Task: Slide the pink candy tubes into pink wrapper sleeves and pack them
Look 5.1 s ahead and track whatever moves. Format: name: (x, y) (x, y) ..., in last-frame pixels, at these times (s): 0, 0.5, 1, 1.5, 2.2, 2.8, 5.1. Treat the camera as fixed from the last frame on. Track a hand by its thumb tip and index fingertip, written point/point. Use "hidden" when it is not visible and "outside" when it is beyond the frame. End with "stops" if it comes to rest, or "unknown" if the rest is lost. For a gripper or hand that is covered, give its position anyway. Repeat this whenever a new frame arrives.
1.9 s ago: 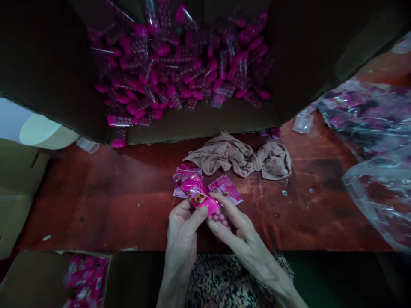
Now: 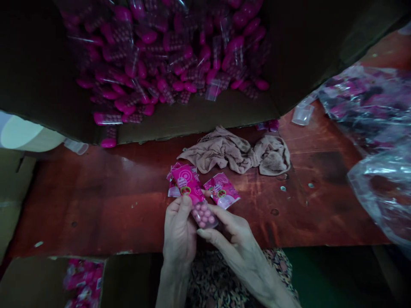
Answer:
pink-capped candy tube: (202, 211) (207, 205) (203, 213) hidden hidden hidden hidden
pink wrapper sleeve: (189, 186) (201, 195) (197, 206) hidden hidden hidden hidden
pink wrapper sleeve: (222, 191) (222, 191) (222, 191) (222, 191) (218, 191) (208, 201) (155, 187)
left hand: (193, 195)/(200, 199) (207, 204)/(213, 213) (198, 214)/(209, 214) unknown
right hand: (201, 226)/(196, 213) (204, 219)/(208, 232) (194, 228)/(200, 241) (237, 155)/(234, 159) (219, 189)/(215, 192) (215, 206)/(217, 198) (181, 117)/(181, 103)

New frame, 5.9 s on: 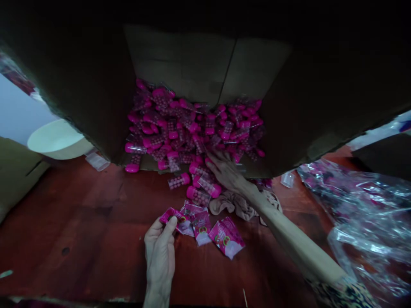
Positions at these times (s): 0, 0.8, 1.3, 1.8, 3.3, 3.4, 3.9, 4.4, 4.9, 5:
pink wrapper sleeve: (176, 221) (184, 221) (196, 230) (206, 227) (216, 220) (212, 221) (212, 223) (204, 221) (213, 224) (211, 223)
pink-capped candy tube: hidden (226, 227) (229, 239) (232, 234) (238, 240) (233, 238) (234, 244) (222, 238) (229, 237) (229, 237)
left hand: (176, 217)/(172, 213) (178, 214)/(179, 214) (194, 223)/(194, 220) (210, 226)/(207, 221) (227, 234)/(225, 239) (223, 232)/(222, 232) (221, 239)/(223, 237) (215, 238)/(213, 234) (228, 245)/(228, 244) (223, 241)/(223, 243)
right hand: (209, 163)/(207, 152) (230, 217)/(232, 218) (229, 231)/(233, 233) (232, 228)/(236, 229) (241, 238)/(235, 243) (235, 238)/(231, 242) (235, 246)/(234, 246) (227, 238)/(223, 249) (234, 239)/(232, 251) (233, 238)/(228, 246)

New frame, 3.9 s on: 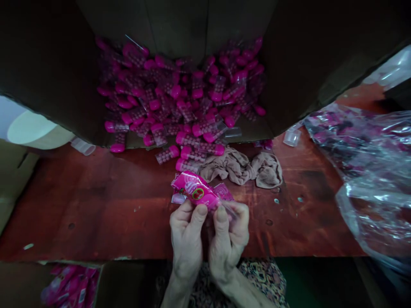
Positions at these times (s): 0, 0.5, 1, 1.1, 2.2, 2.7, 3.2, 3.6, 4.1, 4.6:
pink wrapper sleeve: (196, 190) (186, 189) (195, 190) (194, 190) (184, 195) (156, 210) hidden hidden hidden hidden
pink-capped candy tube: (218, 206) (205, 202) (213, 201) (212, 201) (200, 208) (167, 214) hidden hidden hidden hidden
crumpled beige cloth: (243, 167) (243, 167) (243, 167) (243, 167) (243, 167) (243, 167) (243, 167) (247, 163) (277, 157) (297, 165)
left hand: (203, 203)/(207, 201) (195, 203)/(196, 199) (209, 208)/(211, 207) (205, 205)/(207, 207) (197, 210)/(206, 203) (164, 218)/(173, 213) (117, 246)/(124, 228) (216, 176)/(214, 155) (202, 171)/(206, 164) (194, 199)/(197, 190)
right hand: (219, 208)/(220, 208) (211, 201)/(208, 212) (217, 201)/(217, 213) (215, 201)/(212, 209) (195, 220)/(194, 226) (202, 213)/(204, 215) (262, 160)/(256, 163) (244, 163)/(241, 166) (312, 157)/(304, 163) (246, 191)/(247, 187)

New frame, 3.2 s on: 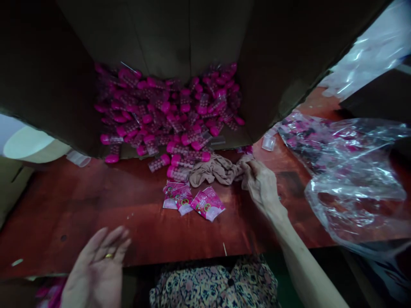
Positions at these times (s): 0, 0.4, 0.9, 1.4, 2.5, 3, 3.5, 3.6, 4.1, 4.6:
crumpled beige cloth: (223, 170) (231, 167) (257, 161) (274, 168) stops
pink wrapper sleeve: (208, 204) (208, 204) (208, 204) (208, 204) (202, 205) (194, 211) (183, 199) (181, 198) (168, 198) (169, 196)
pink-capped candy tube: (198, 157) (198, 157) (198, 157) (198, 157) (198, 157) (198, 157) (198, 157) (198, 157) (211, 175) (214, 175)
left hand: (111, 246)/(117, 230) (203, 180)/(201, 162) (190, 177)/(194, 169) (183, 202)/(185, 193) (201, 201)/(202, 205) (196, 201)/(195, 204) (183, 195)/(181, 193) (176, 193)/(176, 191) (161, 192)/(160, 193) (163, 193)/(161, 191)
right hand: (241, 164)/(238, 167) (227, 168)/(225, 171) (281, 160)/(276, 165) (228, 192)/(230, 189) (206, 206)/(206, 214) (205, 206)/(201, 218) (196, 192)/(191, 201) (199, 178)/(193, 179) (212, 181)/(212, 178) (209, 181)/(215, 177)

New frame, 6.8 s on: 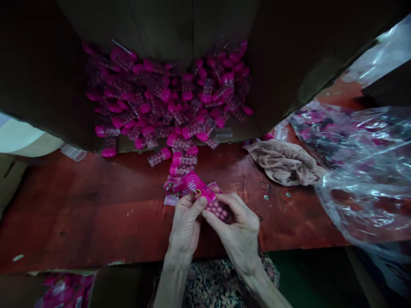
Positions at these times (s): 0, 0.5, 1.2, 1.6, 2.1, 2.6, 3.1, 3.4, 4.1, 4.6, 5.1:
pink wrapper sleeve: (194, 186) (193, 186) (203, 196) (202, 199) hidden hidden hidden hidden hidden hidden hidden
pink-capped candy tube: (213, 204) (208, 197) (210, 202) (208, 204) hidden hidden hidden hidden hidden hidden hidden
pink wrapper sleeve: (214, 187) (214, 187) (214, 187) (214, 187) (214, 187) (217, 202) (216, 216) (209, 219) (172, 223) (153, 208) (163, 217)
pink-capped candy tube: (184, 159) (184, 159) (184, 159) (184, 159) (184, 159) (184, 159) (184, 159) (184, 159) (184, 159) (192, 173) (203, 194)
left hand: (209, 195)/(210, 190) (205, 194)/(205, 199) (212, 205)/(215, 214) (212, 207)/(212, 213) unknown
right hand: (207, 207)/(211, 198) (207, 209)/(213, 199) (207, 214)/(207, 193) (203, 217)/(201, 197) (282, 161)/(276, 164) (216, 200)/(216, 200) (220, 213)/(211, 212) (212, 213)/(210, 215) (190, 198)/(181, 195) (188, 166)/(181, 162) (189, 202)/(193, 188)

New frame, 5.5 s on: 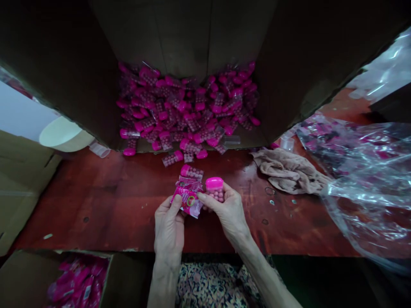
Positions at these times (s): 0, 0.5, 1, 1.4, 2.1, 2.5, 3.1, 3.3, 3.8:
pink wrapper sleeve: (187, 202) (184, 196) (190, 193) (193, 192) (190, 194) (196, 192) (210, 189) (202, 184) (201, 184)
pink-capped candy tube: (215, 191) (212, 203) (209, 211) (210, 211) (218, 209) (212, 211) (218, 206) (213, 204) (212, 205)
left hand: (184, 194)/(183, 193) (175, 190)/(175, 192) (182, 190)/(182, 190) (189, 190)/(188, 188) (186, 190)/(186, 190) (192, 189)/(191, 189) (215, 204)/(209, 193) (207, 197)/(202, 190) (206, 195)/(208, 196)
right hand: (198, 195)/(205, 188) (205, 199)/(204, 204) (200, 211)/(200, 213) (203, 209)/(202, 213) (208, 207)/(208, 210) (203, 212)/(203, 213) (208, 214)/(218, 185) (210, 214)/(212, 200) (214, 213)/(210, 210)

